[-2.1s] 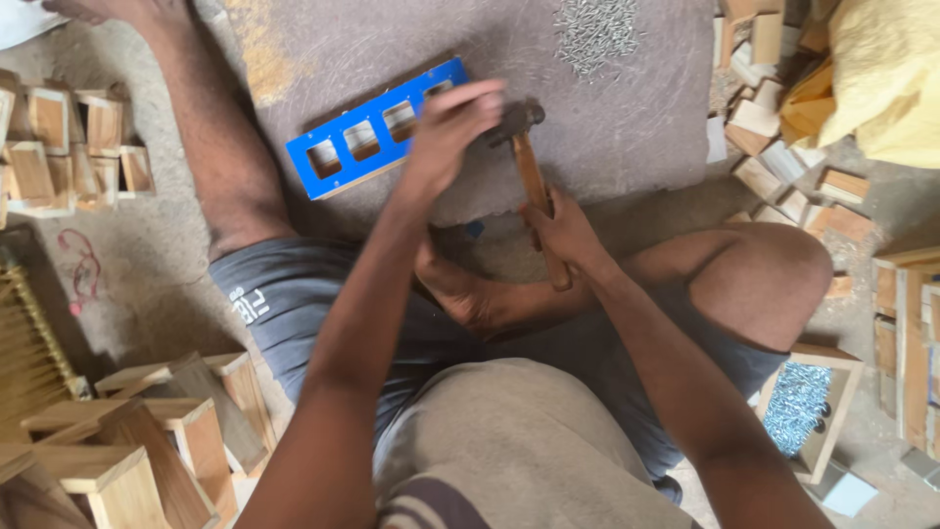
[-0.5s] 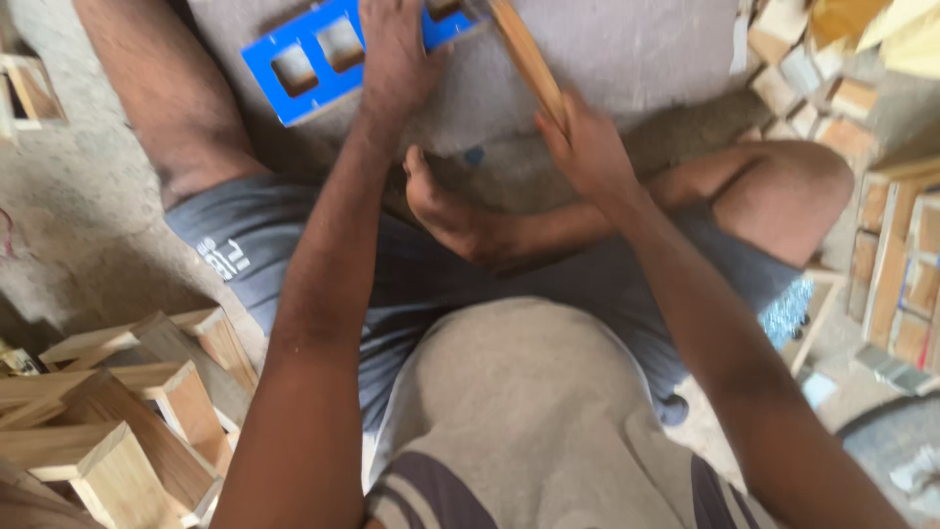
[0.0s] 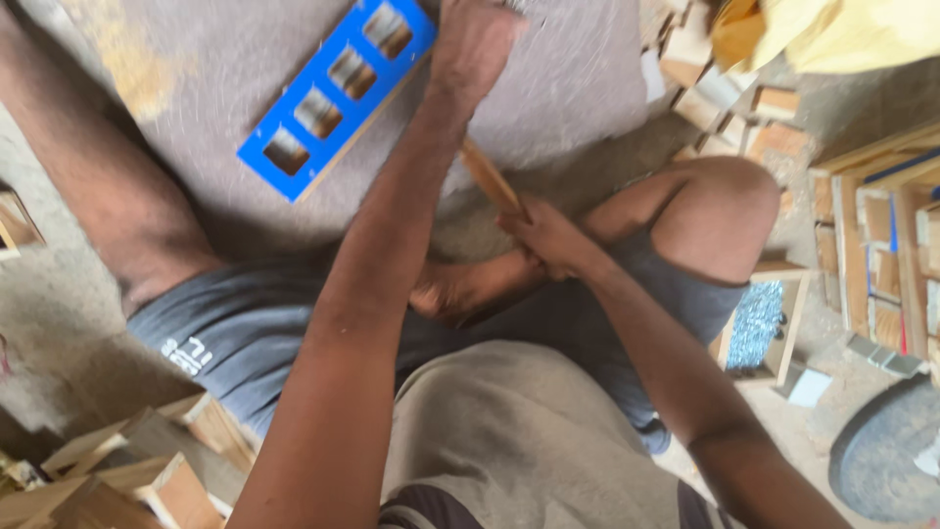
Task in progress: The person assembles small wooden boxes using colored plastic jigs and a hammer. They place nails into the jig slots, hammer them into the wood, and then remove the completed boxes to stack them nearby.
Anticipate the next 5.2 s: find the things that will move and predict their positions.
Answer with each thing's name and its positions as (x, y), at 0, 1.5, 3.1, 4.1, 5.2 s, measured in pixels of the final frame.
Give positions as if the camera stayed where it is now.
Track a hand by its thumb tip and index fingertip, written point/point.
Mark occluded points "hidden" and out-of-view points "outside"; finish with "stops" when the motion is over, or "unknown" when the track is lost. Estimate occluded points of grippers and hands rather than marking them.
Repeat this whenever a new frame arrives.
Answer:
hammer with wooden handle: (485, 173) (409, 160) (434, 128) hidden (476, 222)
wooden box with blue slotted plate: (338, 94) (346, 114) (353, 119) (371, 265) outside
left hand: (514, 26)/(508, 23) (337, 159)/(327, 146) (339, 167)/(306, 127) (350, 346)/(355, 236) (294, 184)/(281, 157)
right hand: (500, 222)/(508, 225) (435, 219)/(443, 195) (454, 193)/(467, 178) (414, 291)/(432, 173) outside

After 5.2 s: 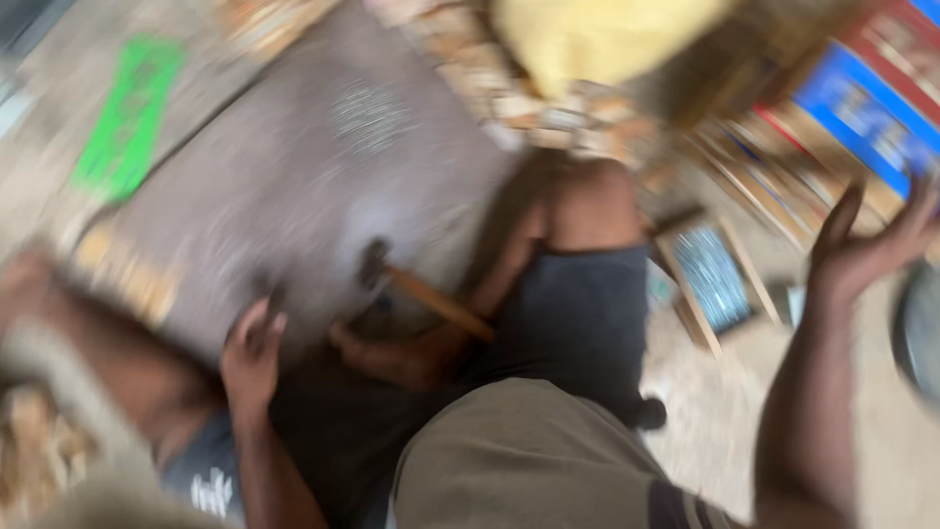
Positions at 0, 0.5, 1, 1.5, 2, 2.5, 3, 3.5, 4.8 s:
hammer with wooden handle: (419, 291) (419, 291) (419, 291) (427, 281) (434, 273) (235, 248) (432, 255) (385, 179) (385, 190)
wooden box with blue slotted plate: (874, 125) hidden hidden hidden hidden hidden hidden (811, 222) hidden
open rectangular wooden box: hidden hidden hidden (304, 253) (227, 243) (229, 257) (285, 235) (302, 247) (319, 244)
left hand: (279, 324)/(265, 308) (263, 313)/(242, 298) (257, 308)/(238, 295) (191, 324)/(192, 326) (218, 256)/(158, 244) (215, 248)/(118, 228) (296, 245)/(267, 223) (311, 229)/(295, 214) (366, 232)/(300, 210)
right hand: (850, 190)/(913, 163) (388, 199)/(370, 187) outside (341, 266)/(320, 253) (468, 296)/(466, 264) (361, 256)/(319, 225) (457, 282)/(468, 275) (434, 218)/(439, 205) (435, 227)/(442, 213)

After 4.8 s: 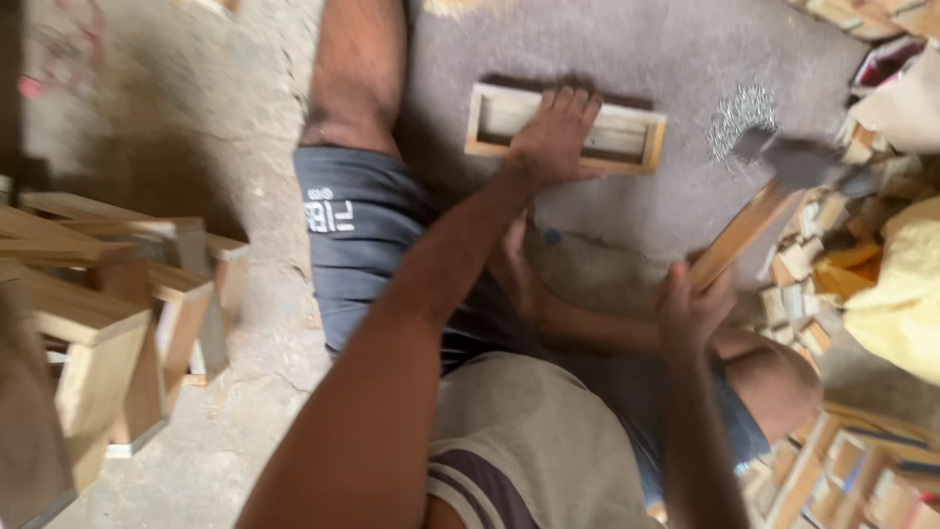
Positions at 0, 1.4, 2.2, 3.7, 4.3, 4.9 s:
hammer with wooden handle: (746, 223) (616, 281) stops
left hand: (604, 174)/(595, 92) (593, 168)/(603, 84) (584, 175)/(605, 93) (563, 177)/(576, 104) outside outside
right hand: (677, 261)/(690, 258) (645, 201)/(647, 193) outside (651, 237)/(658, 222) (664, 217)/(666, 201) (657, 220)/(661, 205)

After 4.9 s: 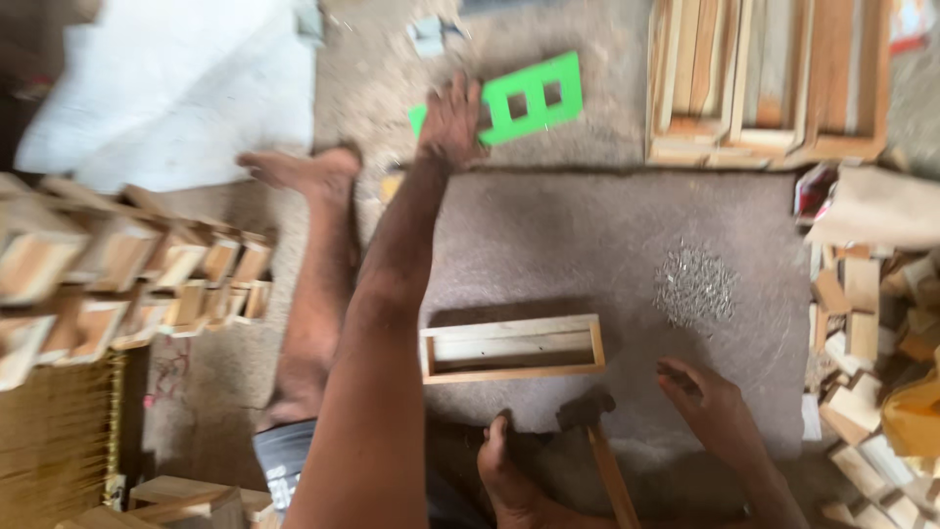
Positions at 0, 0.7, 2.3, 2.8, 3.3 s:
stack of green slotted plates: (499, 104) (631, 437) (852, 406) (830, 419) (830, 419)
green slotted plate: hidden hidden (854, 360) (853, 336) (600, 348)
left hand: (490, 147)/(476, 73) (562, 451)/(649, 382) unknown
right hand: (663, 385)/(665, 365) (630, 429)/(641, 367) (791, 372)/(910, 371) (794, 372)/(874, 359) (626, 404)/(646, 346)

